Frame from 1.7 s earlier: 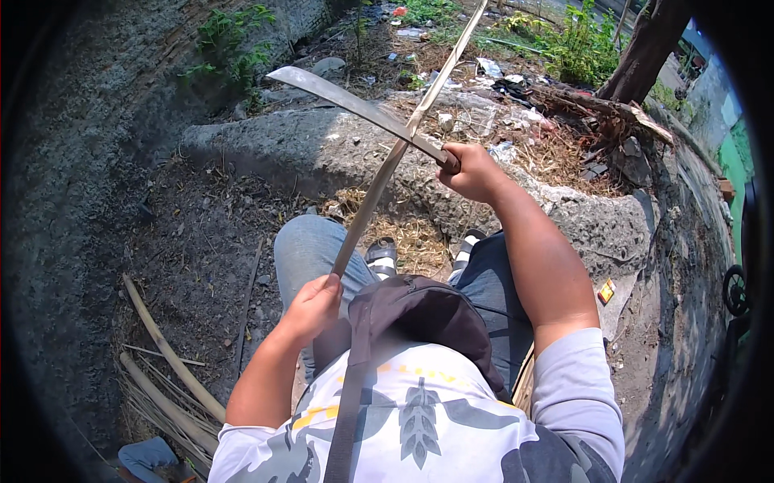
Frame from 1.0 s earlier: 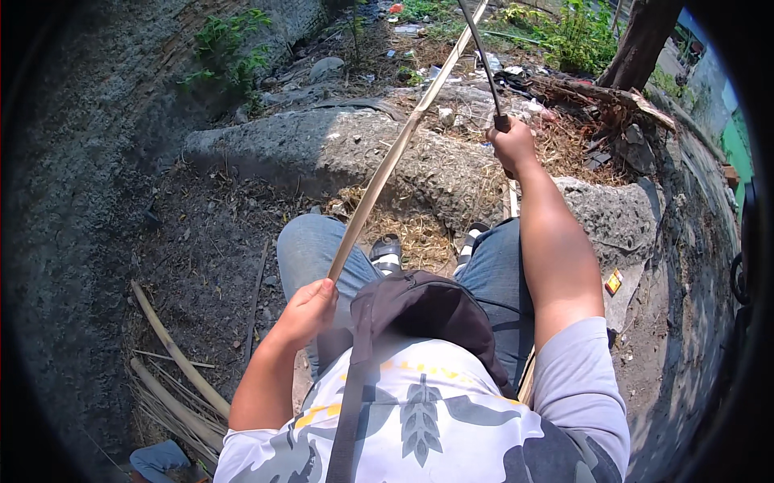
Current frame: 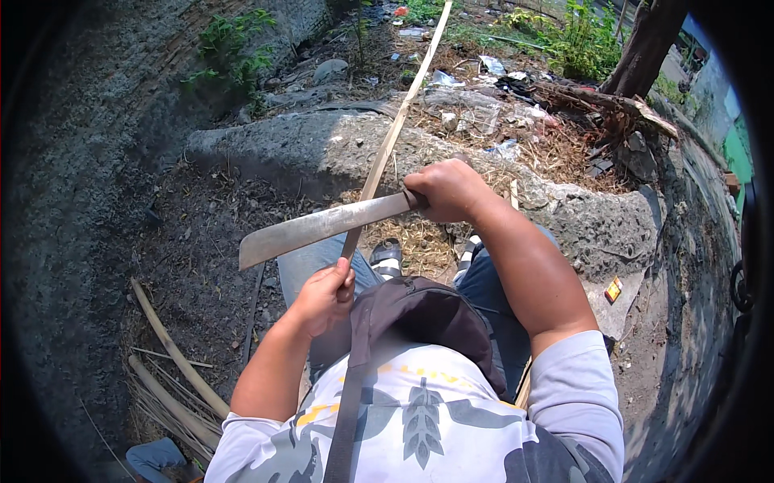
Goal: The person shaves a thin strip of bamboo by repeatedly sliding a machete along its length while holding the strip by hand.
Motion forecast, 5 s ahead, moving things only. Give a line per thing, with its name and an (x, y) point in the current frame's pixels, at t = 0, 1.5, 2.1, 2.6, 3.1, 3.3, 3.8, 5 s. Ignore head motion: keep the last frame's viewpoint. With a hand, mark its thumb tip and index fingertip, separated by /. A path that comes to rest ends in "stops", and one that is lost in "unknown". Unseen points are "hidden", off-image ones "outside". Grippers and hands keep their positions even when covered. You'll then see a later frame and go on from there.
machete with wooden handle: (348, 216) (358, 176) (376, 139) (383, 142) (346, 196) (403, 116) (364, 149) (351, 186)
long thin bamboo strip: (386, 151) (397, 142) (400, 125) (411, 135) (384, 136) (404, 148) (393, 129) (399, 129)
left hand: (342, 254)/(345, 281) (351, 236)/(357, 255) (353, 229)/(359, 248) (342, 248)/(345, 268) (331, 256)/(330, 276) (332, 262)/(334, 285) (330, 258)/(333, 279) (348, 229)/(345, 246)
right hand: (426, 203)/(422, 195) (441, 186)/(440, 177) (455, 173)/(450, 163) (464, 175)/(457, 167) (433, 184)/(434, 178) (469, 162)/(466, 157) (447, 173)/(447, 166) (440, 190)/(439, 180)

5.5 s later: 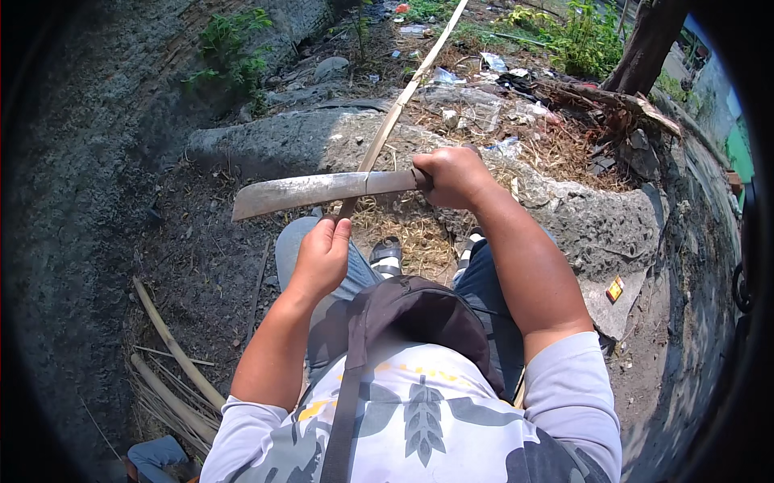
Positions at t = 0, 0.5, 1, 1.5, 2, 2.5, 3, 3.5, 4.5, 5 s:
machete with wooden handle: (345, 186) (349, 187) (346, 196) (353, 203) (336, 194) (336, 209) (332, 202) (337, 201) (345, 197) (352, 164)
long thin bamboo strip: (389, 122) (390, 121) (385, 120) (384, 120) (308, 107) (352, 111) (362, 110) (376, 119) (374, 132) (369, 130)
left hand: (347, 220)/(343, 237) (354, 235)/(358, 243) (353, 223)/(362, 237) (350, 229)/(359, 243) (308, 209)/(319, 220) (334, 227)/(346, 237) (345, 221)/(355, 235) (349, 233)/(358, 248) (335, 253)/(344, 266) (329, 259)/(337, 274)
right hand: (428, 185)/(426, 177) (436, 180)/(438, 173) (433, 191)/(433, 181) (432, 191)/(436, 181) (421, 198)/(434, 182) (420, 193)/(425, 181) (417, 184)/(424, 176) (421, 179)/(431, 171) (433, 187)/(435, 176) (443, 177)/(443, 168)

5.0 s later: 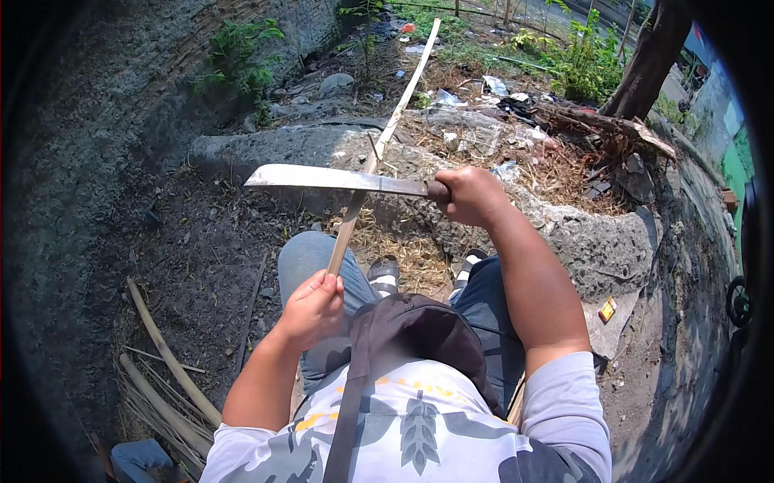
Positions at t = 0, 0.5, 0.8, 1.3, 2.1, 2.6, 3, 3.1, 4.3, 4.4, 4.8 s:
machete with wooden handle: (358, 181) (391, 147) (397, 136) (352, 196) (417, 123) (348, 214) (392, 132) (388, 131) (410, 118) (440, 108) (375, 170)
long thin bamboo strip: (379, 150) (386, 162) (386, 163) (370, 131) (423, 171) (397, 157) (403, 168) (400, 166) (396, 173) (406, 180) (389, 153)
left hand: (332, 273)/(340, 287) (349, 265)/(355, 278) (341, 269)/(346, 282) (335, 238)/(343, 251) (368, 272)/(371, 287) (340, 271)/(347, 288) (327, 294)/(331, 314) (325, 292)/(331, 312) (325, 310)/(328, 326) (328, 315)/(330, 330) (327, 300)/(333, 313)
right hand: (445, 199)/(446, 190) (458, 182)/(458, 178) (443, 195)/(452, 191) (440, 201)/(444, 192) (460, 175)/(467, 172) (429, 204)/(434, 195) (458, 172)/(462, 168) (453, 175)/(456, 169) (469, 163)/(474, 161) (479, 162)/(482, 159) (454, 172)/(460, 169)

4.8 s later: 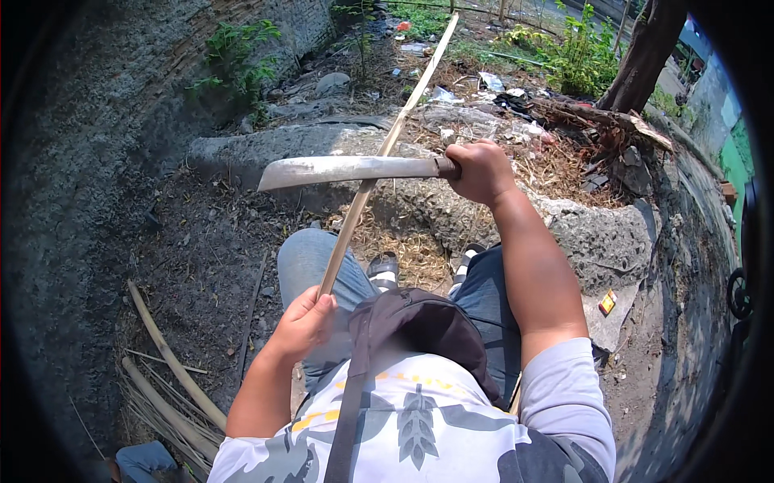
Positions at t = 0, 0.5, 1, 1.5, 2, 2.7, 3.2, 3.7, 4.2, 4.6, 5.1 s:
machete with wooden handle: (373, 167) (382, 139) (402, 135) (381, 149) (368, 160) (383, 143) (375, 158) (359, 190) (364, 179) (351, 215) (367, 125)
long thin bamboo strip: (386, 149) (385, 159) (394, 162) (392, 166) (374, 139) (373, 164) (379, 174) (378, 165) (383, 163) (395, 194) (366, 181)
left hand: (327, 296)/(333, 309) (326, 301)/(333, 310) (323, 297)/(331, 310) (313, 307)/(325, 299) (302, 294)/(309, 304) (310, 284)/(313, 306) (307, 293)/(311, 311) (306, 300)/(311, 314) (291, 321)/(292, 324) (311, 341)/(304, 341) (301, 333)/(298, 328)
right hand: (451, 166)/(457, 164) (459, 173)/(463, 169) (474, 170)/(472, 164) (462, 160)/(465, 154) (455, 170)/(453, 158) (455, 162)/(461, 160) (451, 168)/(454, 165) (444, 173)/(445, 168) (445, 181)/(449, 173) (425, 202)/(433, 195) (445, 163)/(451, 159)

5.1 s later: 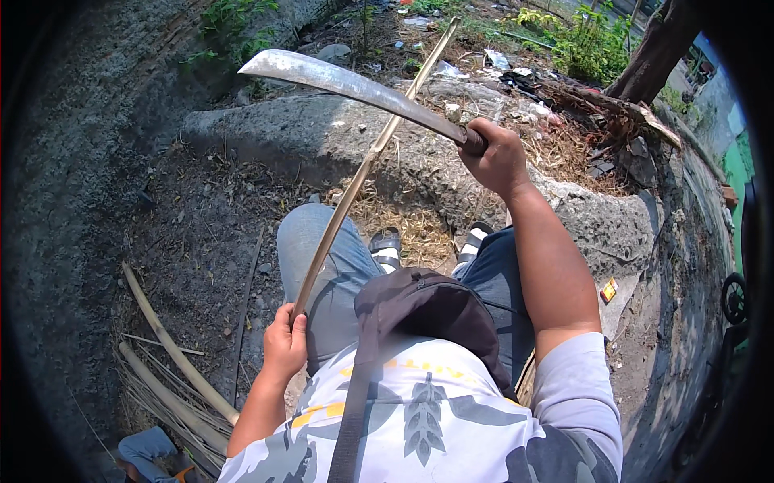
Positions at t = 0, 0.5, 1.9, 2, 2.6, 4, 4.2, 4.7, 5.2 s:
machete with wooden handle: (377, 95) (462, 47) (366, 160) (365, 158) (373, 156) (368, 169) (371, 152) (380, 130) (376, 135)
long thin bamboo strip: (373, 155) (287, 152) (389, 145) (389, 143) (376, 172) (391, 136) (392, 132) (385, 147) (383, 151)
left hand: (302, 316)/(298, 310) (281, 298)/(282, 301) (310, 285)/(305, 296) (311, 285)/(305, 296) (311, 283)/(304, 293) (325, 264)/(318, 277) (321, 267)/(313, 280) (314, 278)/(311, 288) (319, 271)/(319, 279)
right hand: (460, 139)/(466, 135) (480, 122)/(495, 119) (446, 159)/(449, 154) (445, 159)/(448, 154) (447, 162)/(452, 157) (453, 166)/(455, 159) (452, 154)/(458, 152) (463, 152)/(464, 146) (457, 154)/(463, 150)

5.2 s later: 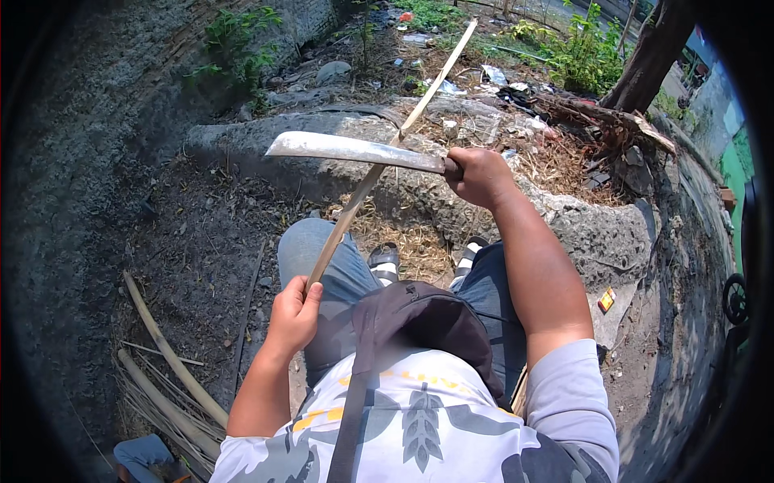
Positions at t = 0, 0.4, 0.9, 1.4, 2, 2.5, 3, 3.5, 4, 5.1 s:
machete with wooden handle: (373, 152) (381, 142) (368, 192) (361, 184) (484, 69) (381, 146) (365, 180) (364, 172) (475, 76) (366, 194)
long thin bamboo strip: (379, 168) (389, 163) (388, 157) (381, 150) (396, 151) (403, 135) (403, 146) (397, 152) (374, 147) (396, 153)
left hand: (318, 283)/(317, 291) (317, 281)/(315, 294) (316, 285)/(315, 294) (311, 281)/(314, 289) (309, 287)/(308, 294) (312, 278)/(312, 283) (318, 273)/(314, 284) (316, 280)/(311, 292) (292, 292)/(289, 303) (308, 285)/(305, 296)
right hand: (450, 170)/(456, 166) (456, 161)/(463, 158) (441, 177)/(446, 173) (439, 178)/(444, 174) (492, 148)/(497, 146) (459, 167)/(463, 163) (448, 171)/(450, 165) (445, 176)/(447, 171) (496, 147)/(498, 146) (447, 182)/(450, 176)

